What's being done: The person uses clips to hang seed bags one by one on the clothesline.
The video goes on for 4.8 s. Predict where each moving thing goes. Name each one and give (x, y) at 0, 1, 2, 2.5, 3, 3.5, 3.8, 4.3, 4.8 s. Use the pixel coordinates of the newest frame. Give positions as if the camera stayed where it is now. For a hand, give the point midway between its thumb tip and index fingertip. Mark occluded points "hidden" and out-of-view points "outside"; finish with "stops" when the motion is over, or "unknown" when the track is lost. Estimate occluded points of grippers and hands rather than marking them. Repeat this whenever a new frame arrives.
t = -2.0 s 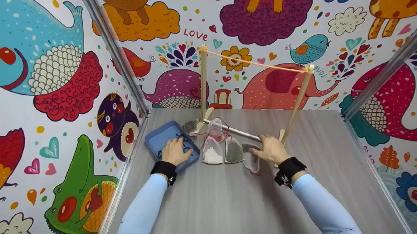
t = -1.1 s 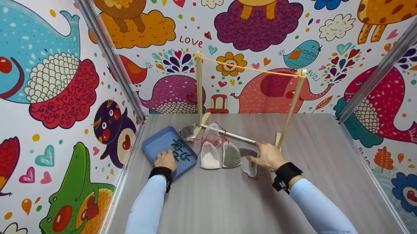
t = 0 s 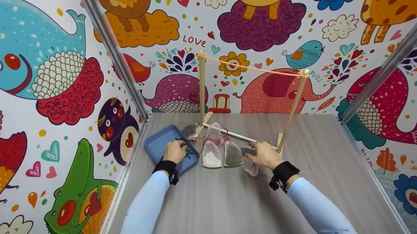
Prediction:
mesh bag of white seeds: (212, 155) (212, 155) (212, 155) (216, 157) (218, 157) (216, 138) (211, 120) (205, 94) (204, 84)
dark green clip: (183, 144) (225, 141) (233, 147) (233, 149) (235, 150) (233, 140) (234, 120) (233, 79) (225, 60)
left hand: (186, 147) (226, 143) (209, 147) (210, 147) (215, 148) (217, 134) (210, 112) (204, 85) (205, 72)
right hand: (247, 153) (228, 149) (239, 154) (241, 157) (243, 157) (240, 145) (241, 126) (240, 85) (233, 65)

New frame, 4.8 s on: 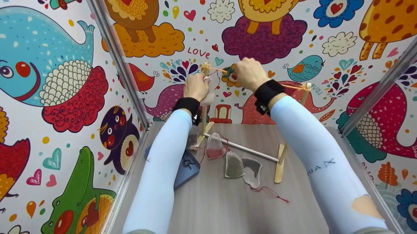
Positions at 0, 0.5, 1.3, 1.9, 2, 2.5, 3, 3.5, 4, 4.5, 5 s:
mesh bag of white seeds: (208, 94) (212, 90) (215, 97) stops
dark green clip: (228, 72) (222, 73) (218, 84) stops
dark green clip: (164, 172) (164, 172) (164, 172) (164, 172) (164, 172) hidden hidden hidden (171, 175) (175, 166) (195, 153)
left hand: (209, 83) (211, 76) (215, 83) (196, 99) (193, 104) (182, 131) (174, 155) (167, 174) (169, 174) (175, 169) (197, 158)
right hand: (237, 77) (230, 76) (223, 89) (242, 110) (246, 114) (256, 134) (260, 148) (258, 156) (258, 158) (256, 161) (250, 159)

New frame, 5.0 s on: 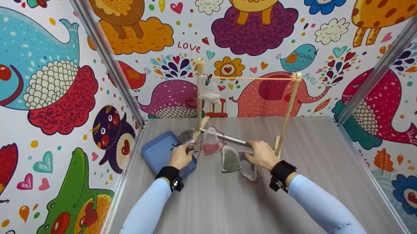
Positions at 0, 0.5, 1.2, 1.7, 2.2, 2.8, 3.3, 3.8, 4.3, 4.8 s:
mesh bag of green seeds: (231, 159) (231, 159) (231, 159) (231, 159) (231, 159) (231, 159) (230, 158) (229, 159) (216, 132) (217, 104)
dark green clip: (190, 149) (205, 146) (223, 146) (230, 146) (238, 148) (243, 149) (244, 148) (243, 147) (241, 139) (239, 120)
left hand: (193, 154) (208, 150) (225, 150) (220, 149) (217, 159) (226, 165) (229, 165) (227, 163) (214, 136) (213, 110)
right hand: (246, 152) (235, 151) (229, 154) (236, 153) (245, 154) (250, 155) (252, 156) (250, 154) (249, 147) (247, 126)

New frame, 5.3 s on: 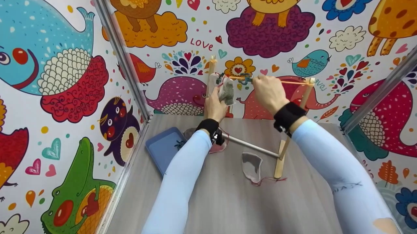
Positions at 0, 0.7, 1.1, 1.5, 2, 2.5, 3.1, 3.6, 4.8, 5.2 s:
mesh bag of green seeds: (227, 91) (227, 91) (226, 91) (228, 101) stops
dark green clip: (246, 79) (235, 81) (233, 83) (232, 89) stops
dark green clip: (187, 156) (187, 156) (187, 156) (187, 156) (187, 156) (187, 156) (187, 156) (187, 156) (189, 144) (209, 139)
left hand: (223, 98) (223, 99) (223, 97) (222, 104) (214, 114) (178, 128) (177, 154) (189, 161) (190, 148) (210, 145)
right hand: (258, 88) (244, 83) (240, 90) (240, 93) (247, 115) (255, 127) (261, 140) (261, 145) (258, 150) (249, 147)

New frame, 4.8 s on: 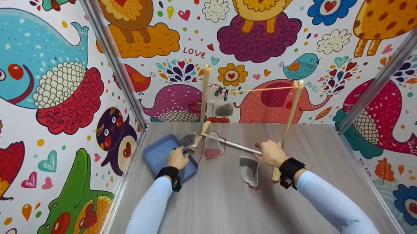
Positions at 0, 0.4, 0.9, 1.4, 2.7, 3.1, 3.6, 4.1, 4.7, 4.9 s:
mesh bag of black seeds: (249, 171) (249, 171) (249, 171) (249, 171) (247, 176) (242, 162) (236, 118) (231, 104) (238, 106) (237, 107)
dark green clip: (186, 151) (205, 145) (229, 142) (234, 142) (249, 143) (248, 128) (242, 93) (242, 95) stops
left hand: (187, 155) (207, 150) (230, 149) (235, 147) (245, 187) (240, 161) (232, 119) (226, 103) (232, 104) (232, 104)
right hand: (255, 153) (245, 151) (234, 149) (242, 148) (256, 151) (255, 137) (254, 102) (251, 100) (247, 101) (247, 102)

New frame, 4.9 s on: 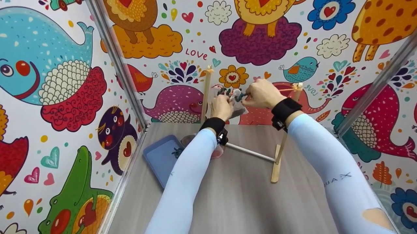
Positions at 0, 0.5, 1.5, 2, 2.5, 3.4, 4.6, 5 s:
mesh bag of gray-brown seeds: (186, 141) (186, 141) (186, 141) (186, 141) (186, 141) (186, 141) (193, 138) (209, 144)
dark green clip: (177, 153) (177, 153) (177, 153) (178, 152) (177, 155) (230, 146) (247, 149) (250, 144)
left hand: (233, 105) (211, 110) (179, 157) (182, 164) (178, 165) (229, 148) (193, 146) (206, 141)
right hand: (248, 103) (248, 105) (257, 147) (257, 156) (254, 159) (233, 152) (252, 157) (257, 150)

